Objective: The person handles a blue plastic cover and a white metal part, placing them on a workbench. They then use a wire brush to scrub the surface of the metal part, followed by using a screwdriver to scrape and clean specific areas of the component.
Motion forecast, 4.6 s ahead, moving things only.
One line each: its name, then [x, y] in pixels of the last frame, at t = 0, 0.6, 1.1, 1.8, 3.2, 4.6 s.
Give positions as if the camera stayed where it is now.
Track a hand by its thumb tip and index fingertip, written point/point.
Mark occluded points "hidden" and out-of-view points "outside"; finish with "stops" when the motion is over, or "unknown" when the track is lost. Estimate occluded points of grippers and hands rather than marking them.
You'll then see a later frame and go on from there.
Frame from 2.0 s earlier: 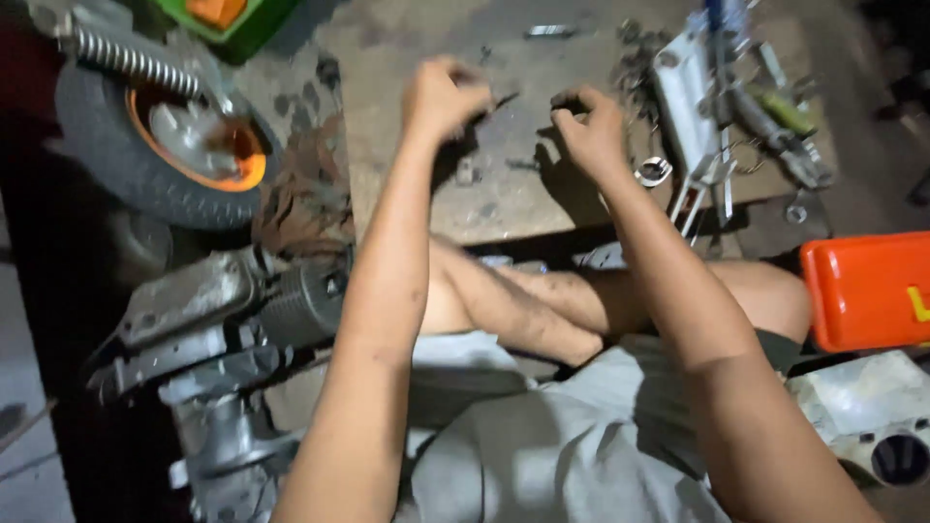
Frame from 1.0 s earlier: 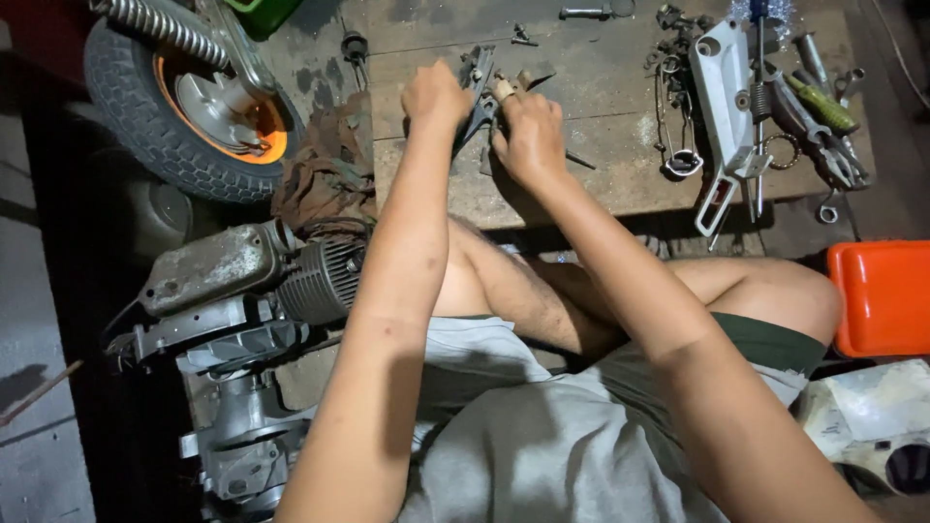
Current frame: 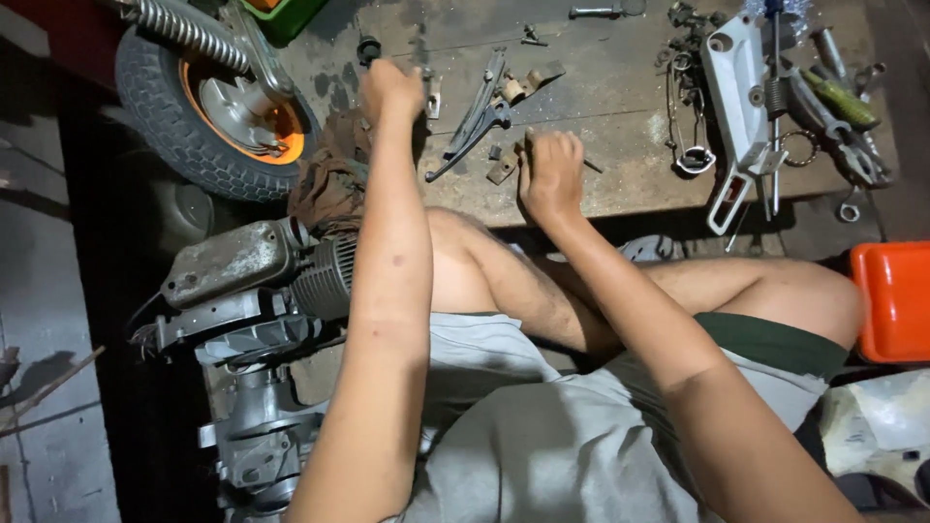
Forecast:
dark blue brake lever: [474, 139] [452, 163] [462, 159] hidden hidden [453, 91]
small tan metal bracket: [519, 87] [519, 87] [519, 87] [519, 87] [508, 80] [415, 57]
left hand: [416, 72]/[399, 78] [404, 103]/[398, 113] [423, 72]/[395, 77] [484, 125]/[453, 85] [466, 80]/[447, 45] [426, 71]/[409, 65]
right hand: [530, 154]/[530, 140] [462, 111]/[464, 94] [486, 121]/[484, 91] [524, 148]/[538, 123] [526, 153]/[535, 131] [526, 117]/[533, 103]

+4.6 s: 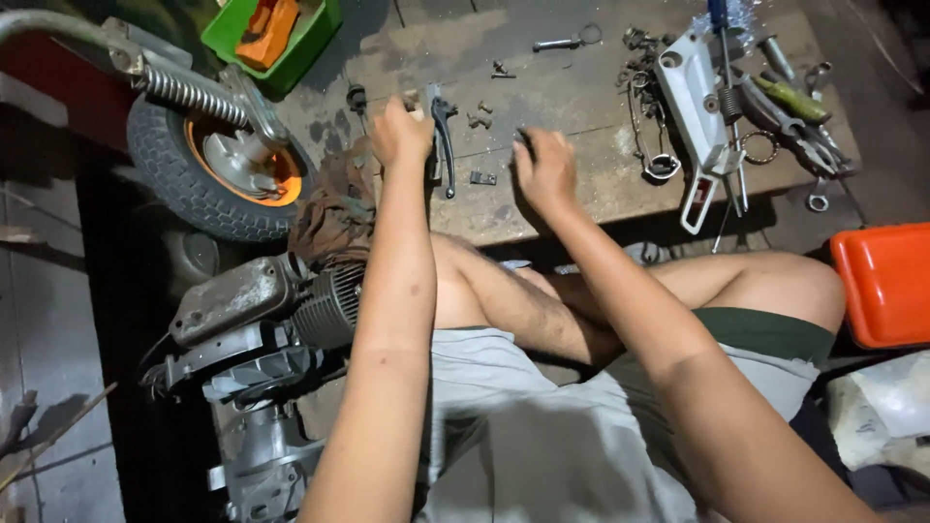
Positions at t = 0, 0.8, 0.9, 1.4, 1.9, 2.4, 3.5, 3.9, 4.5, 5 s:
white-silver metal footrest bracket: [699, 119] [699, 119] [699, 119] [744, 80] [808, 68] [609, 79] [621, 94] [615, 101] [636, 102] [645, 96]
wire brush with red handle: hidden hidden hidden hidden hidden [702, 105] [704, 94] [688, 101] [608, 143] [636, 140]
small tan metal bracket: [411, 102] [421, 101] [422, 101] [430, 100] stops
left hand: [423, 113]/[408, 109] [460, 96]/[441, 81] [476, 99]/[459, 81] [514, 99]/[500, 87] [532, 97]/[529, 89] [592, 143]/[559, 131] [573, 174]/[546, 124] [580, 171]/[547, 122] [574, 130]/[560, 124] [576, 128]/[562, 122]
right hand: [519, 142]/[525, 128] [659, 86]/[701, 48] [672, 101]/[719, 70] [684, 137]/[722, 108] [730, 91]/[726, 103] [574, 136]/[574, 115] [690, 141]/[713, 132] [681, 140]/[686, 115] [587, 166]/[609, 123] [621, 151]/[623, 118]

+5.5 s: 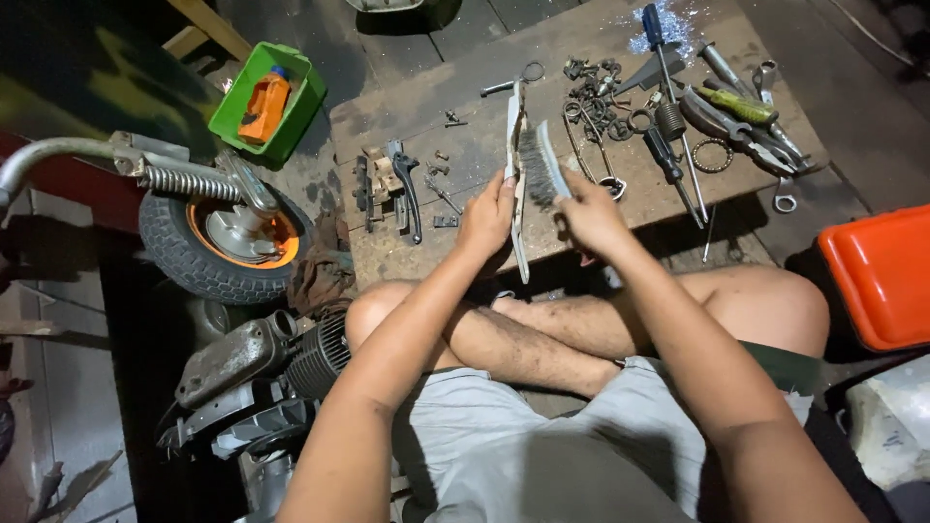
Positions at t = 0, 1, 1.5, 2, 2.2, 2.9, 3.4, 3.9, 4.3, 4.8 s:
right hand: [547, 212]/[548, 180] [555, 208]/[552, 177] [552, 210]/[551, 178] [554, 207]/[553, 176] [551, 211]/[549, 173] [552, 204]/[554, 177] [543, 211]/[541, 176] [548, 202]/[550, 174] [556, 203]/[550, 176] [564, 201]/[555, 173]

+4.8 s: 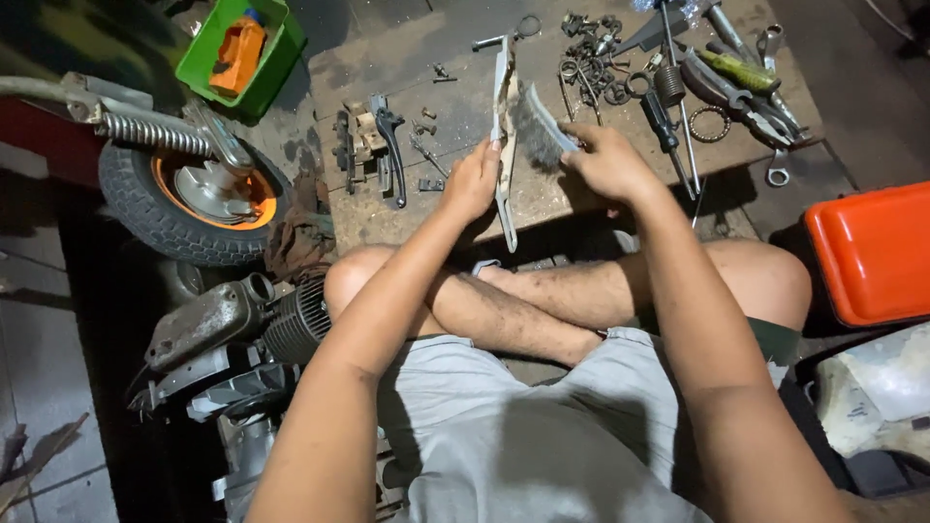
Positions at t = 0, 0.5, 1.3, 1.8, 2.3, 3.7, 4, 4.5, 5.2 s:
wire brush with red handle: [567, 147] [636, 107] [633, 129] stops
black-handled screwdriver: [667, 141] [667, 141] [667, 141] [680, 139] [687, 120] [554, 119] [550, 121] stops
left hand: [493, 145]/[493, 144] [494, 150]/[496, 141] [486, 142]/[470, 152] [523, 177]/[474, 155] [517, 184]/[480, 147] [506, 182]/[482, 152] stops
right hand: [565, 167]/[556, 137] [627, 131]/[647, 95] [724, 135]/[741, 129] [682, 151]/[706, 145] [635, 121]/[636, 121] [539, 130]/[536, 122] [532, 129]/[531, 121] stops

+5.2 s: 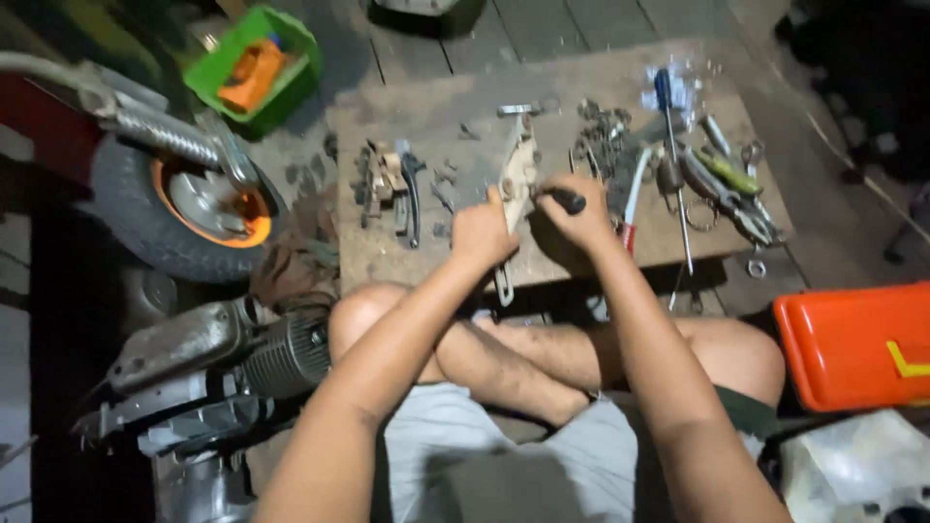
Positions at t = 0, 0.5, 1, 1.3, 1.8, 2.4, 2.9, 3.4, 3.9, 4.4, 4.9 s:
black-handled screwdriver: [557, 195] [546, 208] [545, 205] [546, 221] [545, 225] [537, 235] [544, 248] [541, 255] [534, 238] [550, 215] [547, 206]
left hand: [508, 234]/[489, 204] [506, 237]/[486, 208] [512, 235]/[489, 208] [510, 233]/[489, 205] [507, 236]/[487, 208] [505, 283]/[479, 201] [507, 286]/[485, 197] [511, 285]/[488, 197] [509, 286]/[485, 196] stops
right hand: [540, 198]/[538, 192] [534, 210]/[532, 198] [534, 212]/[529, 200] [532, 226]/[529, 217] [528, 228]/[527, 219] [527, 236]/[522, 226] [527, 250]/[525, 239] [527, 251]/[523, 243] [522, 242]/[517, 231] [536, 216]/[533, 205] [540, 206]/[535, 194]

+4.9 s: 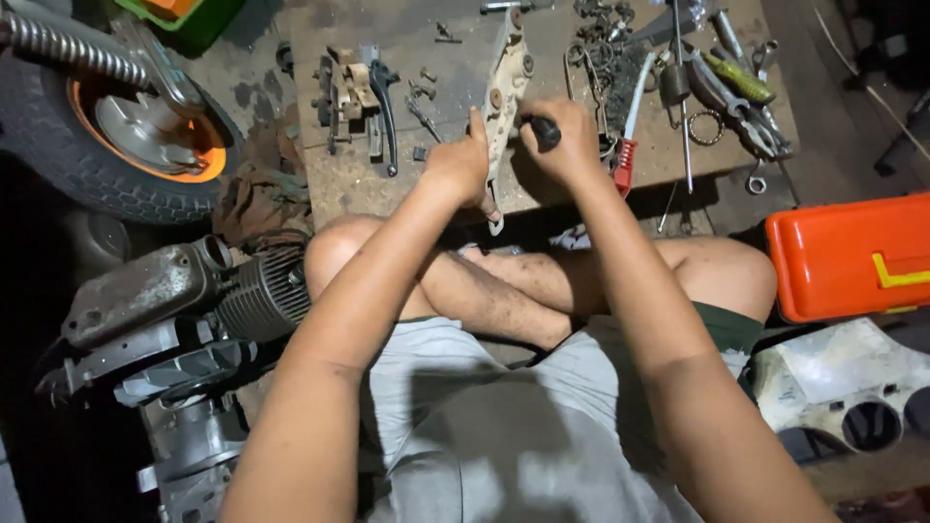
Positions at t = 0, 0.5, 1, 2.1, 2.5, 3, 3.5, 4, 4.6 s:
white-silver metal footrest bracket: [503, 108] [502, 101] [503, 105] [509, 117] [512, 114] [518, 116] [517, 130] stops
black-handled screwdriver: [538, 125] [548, 98] [553, 109] [556, 124] [644, 30] outside outside outside outside
left hand: [488, 216]/[468, 104] [493, 219]/[470, 105] [494, 220]/[471, 106] [499, 222]/[476, 124] [498, 224]/[478, 120] [494, 218]/[486, 118] [490, 216]/[489, 125] [504, 234]/[487, 126] [503, 229]/[489, 125]
right hand: [530, 126]/[524, 111] [539, 111]/[531, 99] [544, 121]/[534, 110] [538, 130]/[538, 115] [624, 19]/[621, 3] outside outside outside outside

